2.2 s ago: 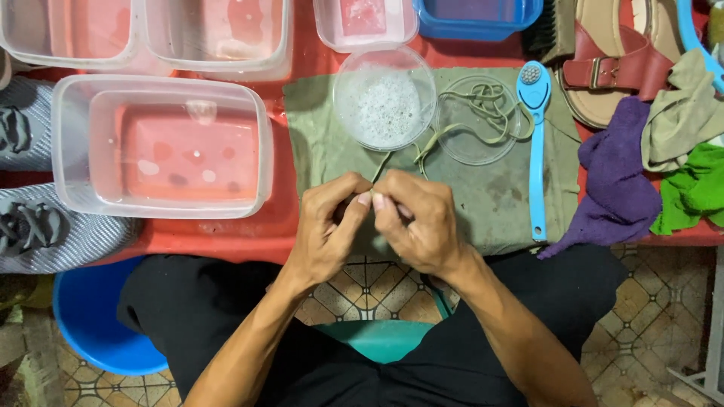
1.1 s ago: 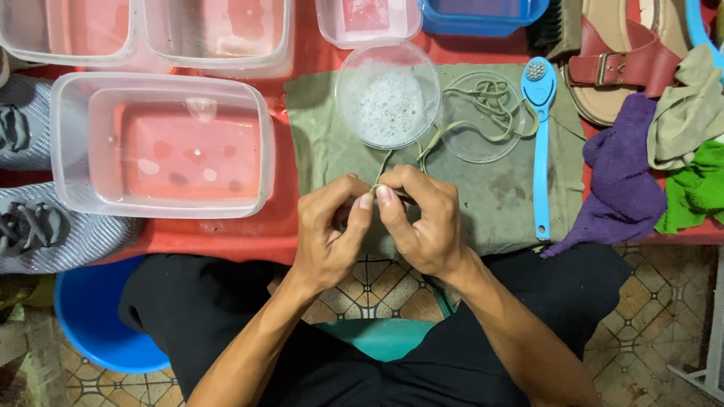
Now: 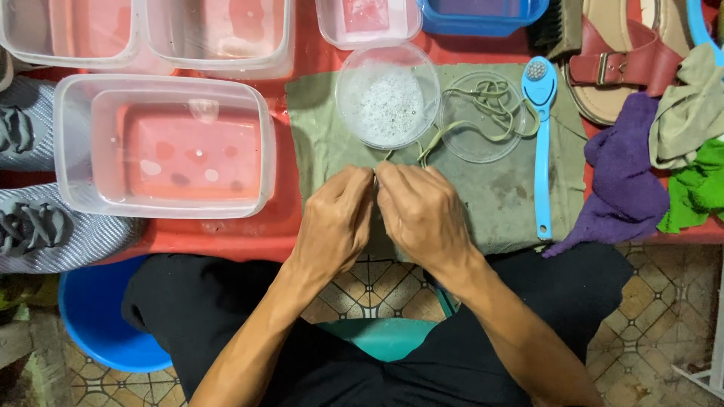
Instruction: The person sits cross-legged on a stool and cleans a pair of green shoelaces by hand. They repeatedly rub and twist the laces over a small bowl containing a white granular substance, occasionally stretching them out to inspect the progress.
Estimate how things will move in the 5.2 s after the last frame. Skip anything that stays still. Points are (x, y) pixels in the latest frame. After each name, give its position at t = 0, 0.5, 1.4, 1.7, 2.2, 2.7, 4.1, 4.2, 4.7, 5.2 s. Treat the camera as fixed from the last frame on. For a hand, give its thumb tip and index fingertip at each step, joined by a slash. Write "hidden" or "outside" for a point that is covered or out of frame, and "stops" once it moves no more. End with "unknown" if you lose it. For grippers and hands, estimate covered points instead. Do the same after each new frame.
green shoelace: (432, 146) (429, 146) (426, 154) (424, 157) (420, 169) (427, 156) (464, 152) (476, 144) (472, 99) (454, 117)
left hand: (369, 190)/(373, 191) (357, 181)/(363, 192) (385, 203)/(391, 196) (348, 166)/(348, 178) (339, 168)/(342, 162) (348, 190)/(363, 188) (382, 189)/(377, 172) (382, 190)/(379, 173) (376, 187)/(380, 170) (383, 194)/(386, 189)
right hand: (380, 180)/(381, 185) (392, 186)/(392, 198) (413, 198)/(414, 206) (462, 141)/(456, 142) (455, 155)/(453, 146) (396, 198)/(387, 198) (496, 84)/(496, 80) (516, 42)/(510, 29) outside (491, 65)/(483, 60)

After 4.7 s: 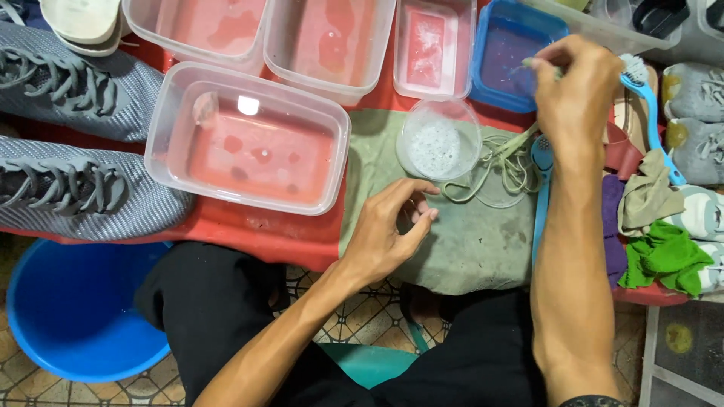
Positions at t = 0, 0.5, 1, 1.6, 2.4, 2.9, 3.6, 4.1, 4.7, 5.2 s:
green shoelace: (498, 156) (504, 166) (482, 189) (493, 186) (487, 191) stops
left hand: (434, 210)/(439, 197) (446, 216)/(445, 213) (458, 238)/(453, 231) (446, 215)/(449, 229) (425, 209)/(423, 227) (422, 210)/(419, 228) (422, 208)/(419, 224) (425, 210)/(421, 223) (424, 210)/(410, 229) (423, 211)/(415, 229)
right hand: (530, 56)/(534, 61) (540, 133)/(535, 129) (466, 216)/(464, 216) (457, 205)/(453, 213) (438, 209)/(430, 221) (434, 214)/(430, 220) (427, 216)/(424, 224) (428, 212)/(422, 220) stops

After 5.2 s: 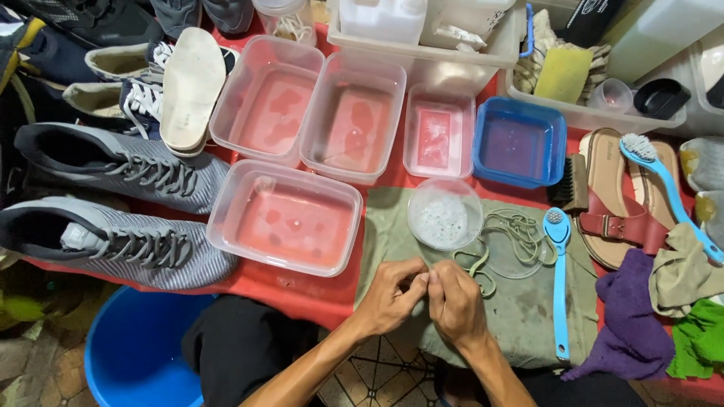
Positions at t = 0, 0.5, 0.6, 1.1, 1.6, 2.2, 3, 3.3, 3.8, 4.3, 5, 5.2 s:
right hand: (432, 275)/(432, 286) (433, 272)/(433, 282) (428, 280)/(430, 291) (430, 280)/(428, 288) (430, 272)/(429, 284) (430, 278)/(429, 288) (429, 280)/(429, 292) (427, 284)/(427, 292) (448, 269)/(437, 283) (448, 267)/(441, 282) (431, 277)/(433, 291) (428, 282)/(431, 293)

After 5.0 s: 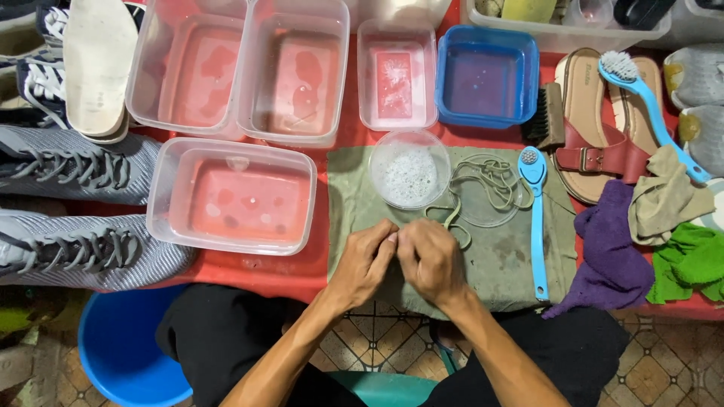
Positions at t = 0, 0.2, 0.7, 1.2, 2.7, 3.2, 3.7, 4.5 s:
right hand: (400, 238)/(406, 251) (396, 245)/(403, 254) (402, 229)/(406, 242) (394, 257)/(397, 253) (397, 242)/(400, 249) (395, 247)/(396, 252) (399, 238)/(400, 246) (417, 224)/(410, 241)

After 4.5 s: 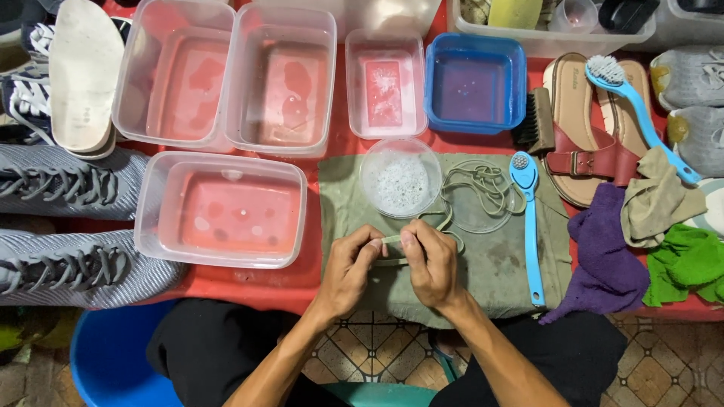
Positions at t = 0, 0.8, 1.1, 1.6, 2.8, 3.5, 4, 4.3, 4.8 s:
left hand: (378, 237)/(389, 254) (389, 242)/(401, 251) (388, 243)/(395, 256) (388, 250)/(395, 261) (385, 248)/(393, 259) stops
right hand: (409, 232)/(402, 249) (415, 232)/(407, 246) (403, 241)/(403, 250) (391, 258)/(389, 263) (397, 246)/(396, 255) (393, 245)/(395, 254) (388, 263)/(386, 268) (398, 243)/(398, 253) (393, 245)/(394, 254)

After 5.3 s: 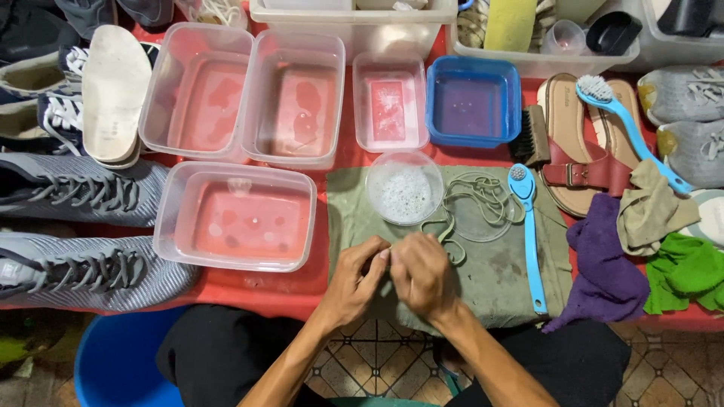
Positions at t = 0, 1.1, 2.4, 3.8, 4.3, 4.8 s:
left hand: (384, 250)/(395, 263) (385, 253)/(393, 268) (372, 246)/(366, 262) (390, 256)/(392, 262) (393, 259)/(396, 268) (390, 260)/(389, 267)
right hand: (393, 261)/(396, 265) (396, 259)/(397, 266) (438, 234)/(437, 241) (414, 261)/(409, 243) (403, 251)/(398, 253) (397, 253)/(399, 258)

